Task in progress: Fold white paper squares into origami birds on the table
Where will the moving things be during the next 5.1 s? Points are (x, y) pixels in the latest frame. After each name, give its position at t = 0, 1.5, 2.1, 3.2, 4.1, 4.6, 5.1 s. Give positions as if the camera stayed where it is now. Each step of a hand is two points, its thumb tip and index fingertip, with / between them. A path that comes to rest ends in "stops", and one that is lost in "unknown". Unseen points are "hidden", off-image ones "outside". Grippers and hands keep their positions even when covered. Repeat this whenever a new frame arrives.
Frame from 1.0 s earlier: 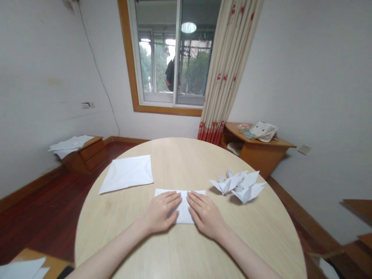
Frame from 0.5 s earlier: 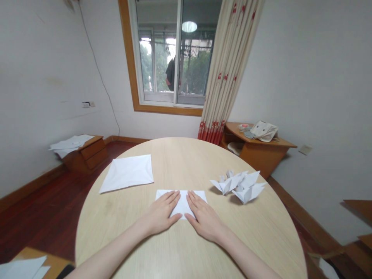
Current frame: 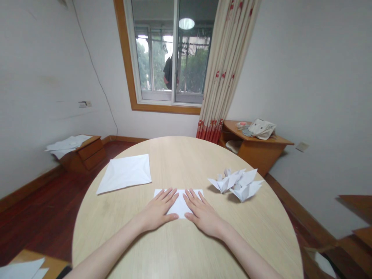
white origami paper sheet: (180, 204) (178, 204) (178, 206) (182, 201) (184, 203) (185, 207) (186, 208)
left hand: (179, 217)/(180, 195) (161, 222)/(167, 192) (162, 221)/(170, 190) (166, 199)/(172, 191) (171, 206)/(173, 204) (167, 207)/(183, 211) (170, 218)/(182, 207)
right hand: (185, 213)/(182, 196) (194, 216)/(192, 193) (196, 218)/(193, 188) (203, 200)/(195, 188) (202, 203)/(194, 190) stops

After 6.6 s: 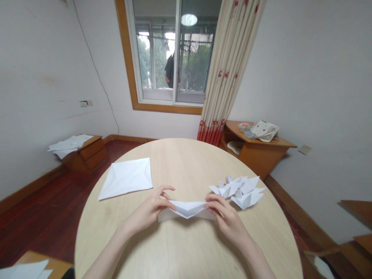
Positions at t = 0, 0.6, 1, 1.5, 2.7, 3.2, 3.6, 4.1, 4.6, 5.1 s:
white origami paper sheet: (188, 210) (188, 207) (189, 207) (188, 207) (195, 206) (193, 214) (187, 211) (186, 203) (185, 214) (183, 215)
left hand: (165, 205)/(177, 214) (171, 209)/(184, 202) (171, 207)/(185, 198) (174, 198)/(174, 196) (180, 214)/(193, 209) (176, 214)/(192, 205) (176, 208)/(177, 186) (174, 199)/(173, 199) (172, 198)/(173, 201) (172, 216)/(175, 194)
right hand: (213, 208)/(205, 210) (212, 206)/(202, 202) (213, 208)/(201, 201) (210, 207)/(206, 192) (206, 210)/(202, 211) (203, 215)/(195, 209) (208, 210)/(201, 210) (207, 205)/(205, 201) (203, 208)/(200, 197) (198, 218)/(186, 212)

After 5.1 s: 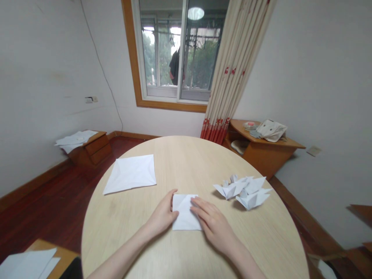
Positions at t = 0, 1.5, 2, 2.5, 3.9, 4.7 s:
left hand: (175, 213)/(178, 191) (181, 213)/(186, 199) (184, 216)/(184, 195) (192, 231)/(184, 188) (190, 232)/(186, 208) (190, 231)/(187, 200)
right hand: (201, 216)/(189, 209) (194, 236)/(191, 223) (195, 224)/(189, 219) (197, 216)/(191, 213) (204, 198)/(200, 197) (209, 207)/(199, 206)

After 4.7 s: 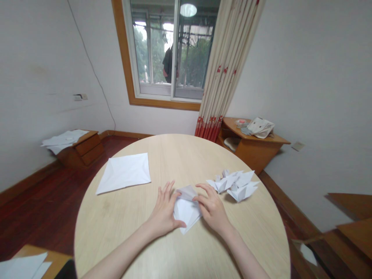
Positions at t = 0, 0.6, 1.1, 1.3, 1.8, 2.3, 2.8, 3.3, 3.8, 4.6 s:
right hand: (202, 201)/(193, 201) (200, 203)/(195, 203) (200, 201)/(190, 198) (199, 201)/(190, 197) (202, 200)/(194, 197) (200, 205)/(187, 202) stops

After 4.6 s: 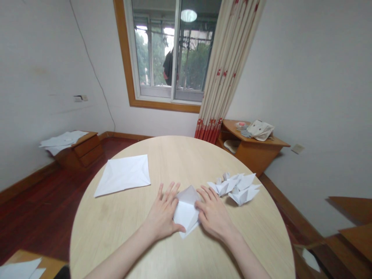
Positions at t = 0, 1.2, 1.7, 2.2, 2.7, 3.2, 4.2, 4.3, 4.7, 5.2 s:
left hand: (189, 233)/(179, 206) (176, 212)/(178, 208) (184, 218)/(180, 211) (178, 210)/(178, 210) (178, 211)/(179, 209) (178, 210)/(183, 201) (171, 211)/(187, 203) (171, 214)/(187, 204) (181, 213)/(185, 202) (181, 214)/(186, 201)
right hand: (201, 209)/(196, 209) (202, 210)/(195, 207) (196, 211)/(197, 214) (195, 205)/(195, 206) (193, 204)/(193, 205) (191, 205)/(192, 202) (189, 208)/(186, 196) stops

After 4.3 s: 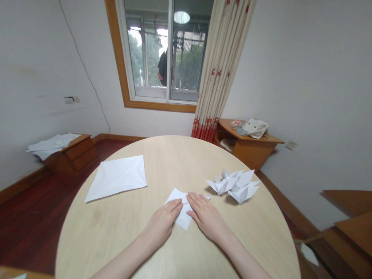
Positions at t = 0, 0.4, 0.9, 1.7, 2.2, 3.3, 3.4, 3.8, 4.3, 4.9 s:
left hand: (169, 217)/(186, 205) (180, 215)/(184, 203) (180, 216)/(185, 201) (181, 218)/(184, 204) (182, 219)/(186, 212) (182, 214)/(182, 217) (181, 213)/(182, 217) (180, 210)/(179, 215) (181, 210)/(180, 210) (174, 211)/(181, 211)
right hand: (189, 211)/(184, 197) (187, 213)/(183, 197) (187, 212)/(182, 198) (189, 216)/(183, 201) (191, 221)/(184, 208) (191, 212)/(189, 215) (192, 212)/(189, 213) (191, 209)/(190, 212) (190, 207)/(191, 209) (198, 208)/(194, 208)

